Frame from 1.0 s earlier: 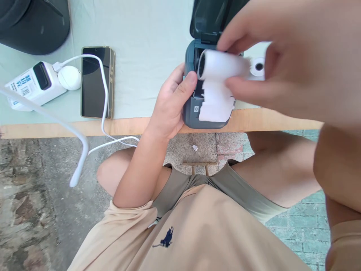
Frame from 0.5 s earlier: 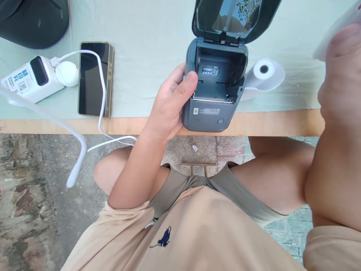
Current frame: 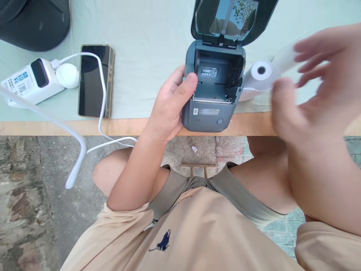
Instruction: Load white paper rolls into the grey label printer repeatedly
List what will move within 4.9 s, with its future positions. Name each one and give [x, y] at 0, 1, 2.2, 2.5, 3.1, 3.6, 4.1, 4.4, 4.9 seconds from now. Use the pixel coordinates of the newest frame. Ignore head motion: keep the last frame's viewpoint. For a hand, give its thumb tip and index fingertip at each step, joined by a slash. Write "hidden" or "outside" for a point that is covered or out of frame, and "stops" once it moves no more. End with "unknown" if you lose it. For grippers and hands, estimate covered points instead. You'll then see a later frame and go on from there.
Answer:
thick white paper roll with narrow core: [259, 76] [279, 53] [210, 94] [217, 97] [215, 115] [211, 124] [212, 124] [210, 123] [215, 111]
left hand: [195, 68]/[213, 68] [195, 70]/[214, 66] [211, 90]/[209, 74] [216, 106]/[209, 66] [227, 98]/[207, 61] [207, 82]/[211, 67] [184, 68]/[214, 68] [184, 64]/[211, 72] [188, 64]/[208, 59]
right hand: [266, 83]/[279, 52] [274, 80]/[256, 38] [220, 115]/[222, 108] unknown

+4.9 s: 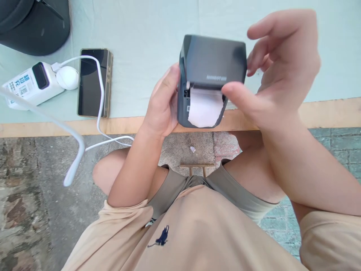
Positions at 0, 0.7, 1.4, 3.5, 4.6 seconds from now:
grey label printer: [209, 83] [204, 85] [204, 84] [200, 89] [206, 85]
thin white paper roll with wide black core: [267, 46] [267, 46] hidden [214, 63] [207, 89]
thick white paper roll with narrow core: [205, 105] [208, 90] [293, 39] [239, 75] [239, 75]
left hand: [178, 63]/[197, 59] [189, 71]/[208, 62] [186, 69]/[206, 69] [188, 69]/[204, 71] [204, 104]/[200, 72]
right hand: [225, 89]/[244, 39] [215, 85]/[206, 65] [286, 43]/[265, 42] [218, 80]/[212, 41] unknown

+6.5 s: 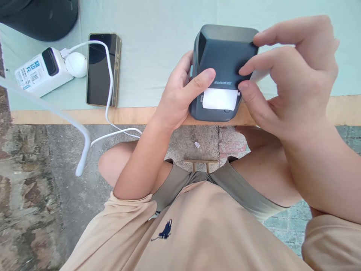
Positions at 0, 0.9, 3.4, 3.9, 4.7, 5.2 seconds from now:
thin white paper roll with wide black core: [220, 99] [219, 100] [327, 19] stops
thick white paper roll with narrow core: [258, 75] [258, 75] [258, 75] [268, 59] [239, 49] [220, 71]
left hand: [216, 70]/[215, 59] [205, 55]/[219, 57] [204, 54]/[225, 51] [206, 55]/[220, 54] [207, 57]/[216, 51] [204, 53]/[212, 58]
right hand: [246, 89]/[244, 74] [245, 93]/[248, 67] [310, 54]/outside [252, 81]/[273, 32] [242, 61]/[244, 45] [235, 82]/[233, 81]

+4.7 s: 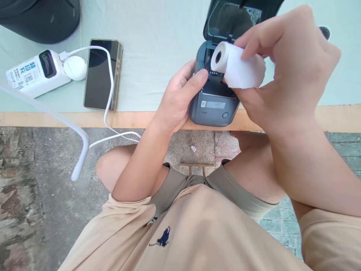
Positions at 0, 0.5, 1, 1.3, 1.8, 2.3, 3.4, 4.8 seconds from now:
grey label printer: [215, 86] [216, 83] [220, 82] [220, 83] [221, 83] [223, 84] [222, 79] [225, 81]
thick white paper roll with narrow core: [238, 65] [221, 82] [223, 89] [223, 91] [220, 108] [218, 115] [220, 98] [314, 48]
left hand: [208, 69]/[216, 64] [205, 64]/[212, 69] [218, 101]/[210, 56] [221, 100]/[210, 52] [221, 98]/[214, 54] [217, 79]/[218, 63] [194, 57]/[214, 54] [213, 66]/[225, 59]
right hand: [239, 73]/[241, 60] [233, 92]/[231, 90] [225, 101]/[240, 76] [263, 62]/outside [250, 89]/[246, 69] [229, 95]/[239, 61] [248, 80]/[265, 38] outside/[284, 36]

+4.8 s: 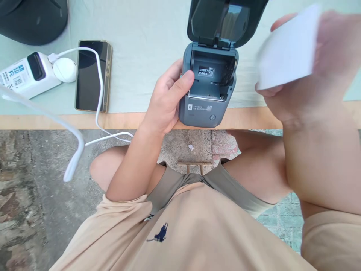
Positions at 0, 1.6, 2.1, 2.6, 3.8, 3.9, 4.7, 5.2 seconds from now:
grey label printer: [209, 83] [204, 77] [206, 79] [204, 82] [207, 83] [207, 81] [207, 82] [206, 84]
thin white paper roll with wide black core: [291, 42] [291, 42] [323, 29] [228, 62] [210, 88] [210, 89] [209, 105] [203, 115]
thick white paper roll with narrow core: [289, 51] [248, 73] stops
left hand: [195, 69]/[208, 61] [192, 64]/[199, 50] [194, 74]/[201, 50] [190, 75]/[200, 52] [205, 101]/[200, 57] [205, 102]/[201, 58] [203, 102]/[201, 59] [201, 75]/[202, 60]
right hand: [330, 11]/[265, 38] [283, 62]/outside [321, 36]/[329, 3] [229, 76]/[236, 56] [266, 21]/outside [258, 39]/outside [232, 101]/[231, 86] [225, 101]/[229, 61]

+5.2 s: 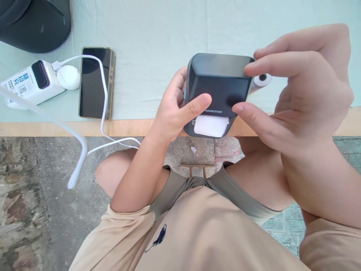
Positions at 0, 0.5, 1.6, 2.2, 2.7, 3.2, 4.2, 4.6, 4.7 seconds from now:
grey label printer: [216, 94] [214, 95] [216, 83] [211, 90] [215, 89] [211, 90] [213, 90] [210, 92] [210, 92]
thin white paper roll with wide black core: [212, 126] [211, 126] [217, 91] [217, 90] [260, 63] [310, 33] [314, 29] hidden hidden
thick white paper roll with narrow core: [260, 81] [260, 81] [260, 81] [260, 81] [260, 81] [260, 81] [292, 69] [246, 68] [231, 68]
left hand: [212, 88]/[210, 68] [205, 93]/[211, 68] [198, 79]/[208, 57] [200, 83]/[208, 57] [197, 71]/[208, 66] [194, 73]/[206, 64] [194, 75]/[209, 66] [196, 77]/[209, 63] [197, 77]/[208, 62]
right hand: [236, 111]/[242, 71] [230, 112]/[235, 80] [274, 73]/[269, 65] [223, 95]/[222, 65] unknown

